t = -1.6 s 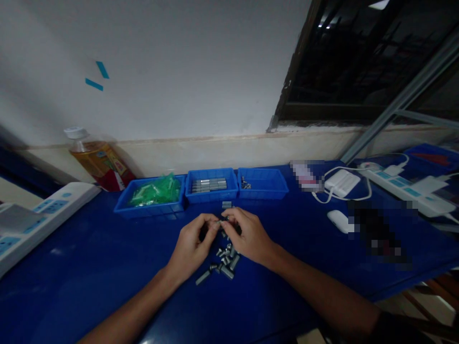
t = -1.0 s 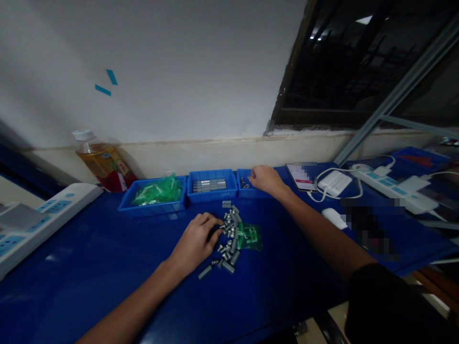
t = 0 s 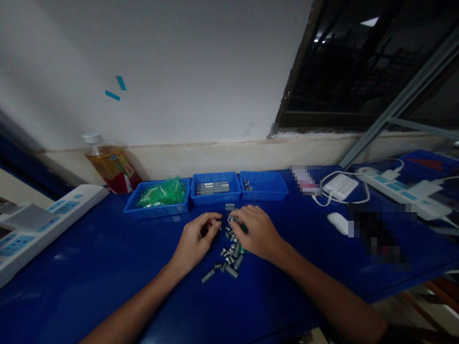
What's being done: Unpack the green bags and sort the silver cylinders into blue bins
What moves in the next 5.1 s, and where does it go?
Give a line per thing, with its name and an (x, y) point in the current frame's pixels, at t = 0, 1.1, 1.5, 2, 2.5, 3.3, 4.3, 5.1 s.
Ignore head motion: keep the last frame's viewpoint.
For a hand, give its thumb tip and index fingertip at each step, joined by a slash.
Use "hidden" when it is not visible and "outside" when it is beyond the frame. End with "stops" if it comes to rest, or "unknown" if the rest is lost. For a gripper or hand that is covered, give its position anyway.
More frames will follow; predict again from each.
small silver screw: (231, 219) (248, 188) (252, 183) (252, 183) hidden hidden hidden hidden
small silver screw: hidden hidden hidden hidden (222, 227) (225, 223) (225, 224) (247, 179)
left hand: (220, 223)/(222, 220) (225, 227)/(231, 223) (228, 236)/(231, 235) (226, 235)/(233, 235) (222, 223)/(221, 225) (224, 225)/(225, 225) (224, 223)/(224, 232) (229, 230)/(229, 241)
right hand: (233, 220)/(230, 217) (249, 189)/(249, 190) (253, 185)/(255, 185) (255, 183)/(255, 186) (224, 234)/(223, 230) (230, 224)/(228, 226) (228, 226)/(225, 226) (246, 179)/(247, 179)

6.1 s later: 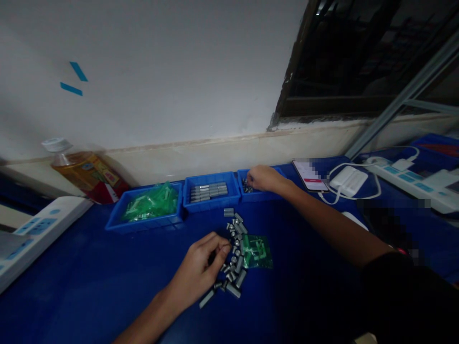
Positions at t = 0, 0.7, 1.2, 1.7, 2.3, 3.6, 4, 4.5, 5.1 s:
small silver screw: hidden hidden hidden hidden hidden (231, 236) (231, 238) (251, 177) (245, 183)
left hand: (229, 247)/(230, 256) (225, 244)/(233, 231) (228, 230)/(229, 224) (227, 232)/(230, 229) (218, 226)/(222, 221) (227, 241)/(231, 231) (227, 241)/(232, 231) (230, 238)/(236, 228) (227, 236)/(230, 231)
right hand: (251, 183)/(250, 184) (258, 187)/(253, 188) (249, 228)/(240, 226) (243, 233)/(240, 236) (241, 239)/(239, 240) (236, 244)/(234, 239) (234, 243)/(232, 241) (254, 178)/(253, 177) (246, 182)/(245, 183)

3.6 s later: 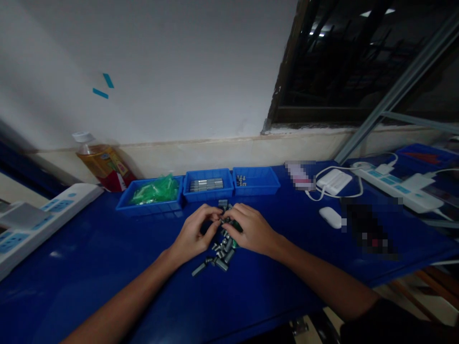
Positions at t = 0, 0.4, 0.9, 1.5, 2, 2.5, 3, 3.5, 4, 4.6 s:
small silver screw: (222, 219) (221, 220) (244, 174) (239, 180) hidden hidden hidden hidden hidden hidden
small silver screw: hidden hidden hidden hidden hidden (222, 220) (224, 222) (221, 225) (242, 193) (247, 175)
left hand: (218, 223)/(222, 214) (218, 223)/(223, 214) (222, 223)/(228, 216) (219, 222)/(223, 218) (218, 219)/(221, 211) (219, 222)/(220, 218) (222, 229)/(223, 225) (220, 229)/(223, 230) (223, 227)/(227, 224) (227, 233)/(229, 230)
right hand: (225, 226)/(224, 222) (224, 224)/(223, 223) (246, 174)/(246, 174) (240, 179)/(239, 180) (234, 211)/(232, 209) (227, 223)/(224, 223) (228, 221)/(227, 224) (226, 228)/(220, 226) (245, 193)/(243, 197) (247, 177)/(251, 173)

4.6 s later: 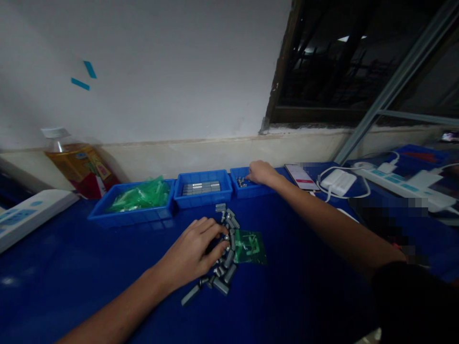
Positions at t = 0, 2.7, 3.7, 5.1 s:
left hand: (227, 244)/(229, 239) (189, 311)/(211, 295) (207, 233)/(213, 233) (209, 230)/(208, 228)
right hand: (246, 179)/(251, 175) (224, 225)/(220, 227) (219, 227)/(214, 223) (248, 179)/(249, 180)

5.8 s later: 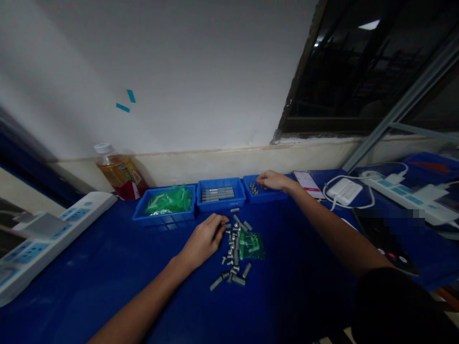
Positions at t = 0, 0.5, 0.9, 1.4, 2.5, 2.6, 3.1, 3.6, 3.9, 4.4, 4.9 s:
silver cylinder: (227, 226) (250, 222) (244, 224) (242, 222) (224, 194) (223, 193) hidden hidden hidden hidden hidden
left hand: (224, 227)/(229, 223) (246, 218)/(247, 220) (240, 227)/(242, 226) (237, 224)/(240, 223) (223, 230)/(226, 230) (221, 228)/(226, 230) (222, 226)/(224, 228) (224, 231)/(228, 224) (232, 250)/(237, 240) (227, 243)/(233, 241) (226, 234)/(229, 236)
right hand: (259, 181)/(257, 185) (249, 228)/(247, 225) (245, 226)/(244, 228) (246, 223)/(246, 223) (225, 200)/(228, 195) (225, 200)/(227, 193) (234, 224)/(233, 221) (243, 211)/(244, 212) (269, 184)/(270, 187) (240, 221)/(238, 218) (228, 238)/(224, 230)

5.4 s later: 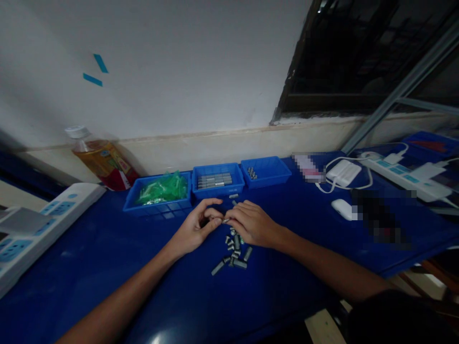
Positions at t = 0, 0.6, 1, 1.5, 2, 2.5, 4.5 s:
left hand: (223, 219)/(223, 203) (226, 227)/(227, 227) (227, 228)/(229, 222) (222, 225)/(226, 224) (225, 216)/(220, 214) (228, 233)/(237, 230) (240, 258)/(235, 250)
right hand: (230, 220)/(228, 220) (268, 172)/(270, 173) (242, 202)/(241, 201) (237, 211)/(235, 210) (232, 222)/(228, 217) (269, 173)/(270, 174) (268, 172)/(270, 176)

